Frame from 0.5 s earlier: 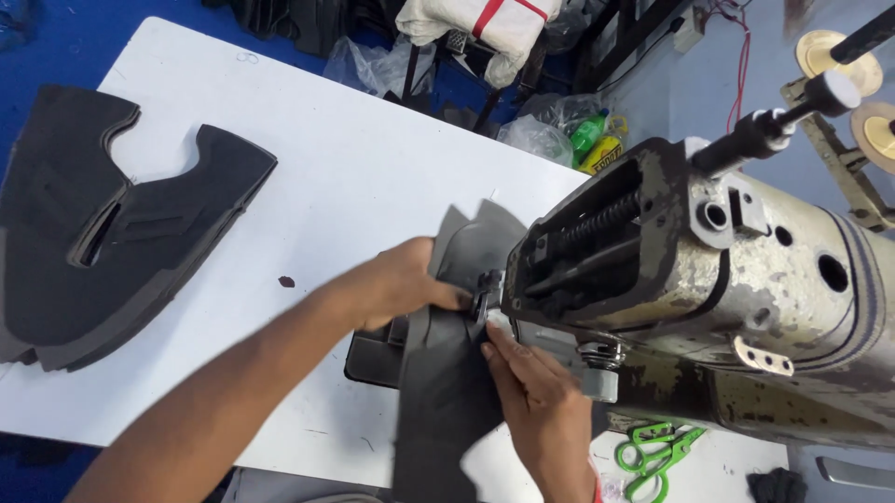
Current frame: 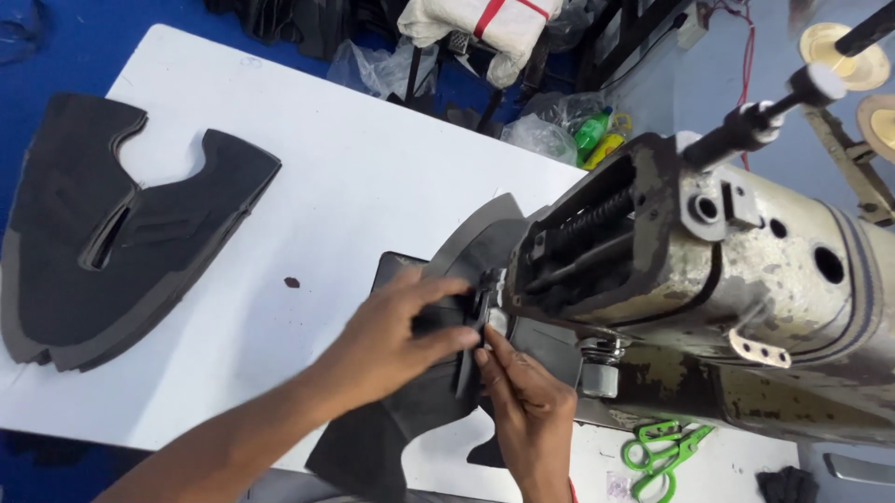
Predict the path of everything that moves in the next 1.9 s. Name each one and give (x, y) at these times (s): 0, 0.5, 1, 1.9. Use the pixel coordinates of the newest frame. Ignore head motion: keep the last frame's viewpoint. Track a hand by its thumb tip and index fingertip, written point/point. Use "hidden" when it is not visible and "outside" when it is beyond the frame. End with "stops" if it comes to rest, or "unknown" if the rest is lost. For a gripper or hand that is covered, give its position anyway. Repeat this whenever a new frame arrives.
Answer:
black shoe upper panel: (441, 349) (453, 348) (448, 336) (462, 300)
left hand: (471, 328)/(470, 271) (471, 337)/(462, 277) (468, 315)/(462, 251) (447, 260)/(439, 225)
right hand: (482, 360)/(491, 329) (478, 370)/(489, 336) (472, 354)/(486, 326) (529, 396)/(533, 379)

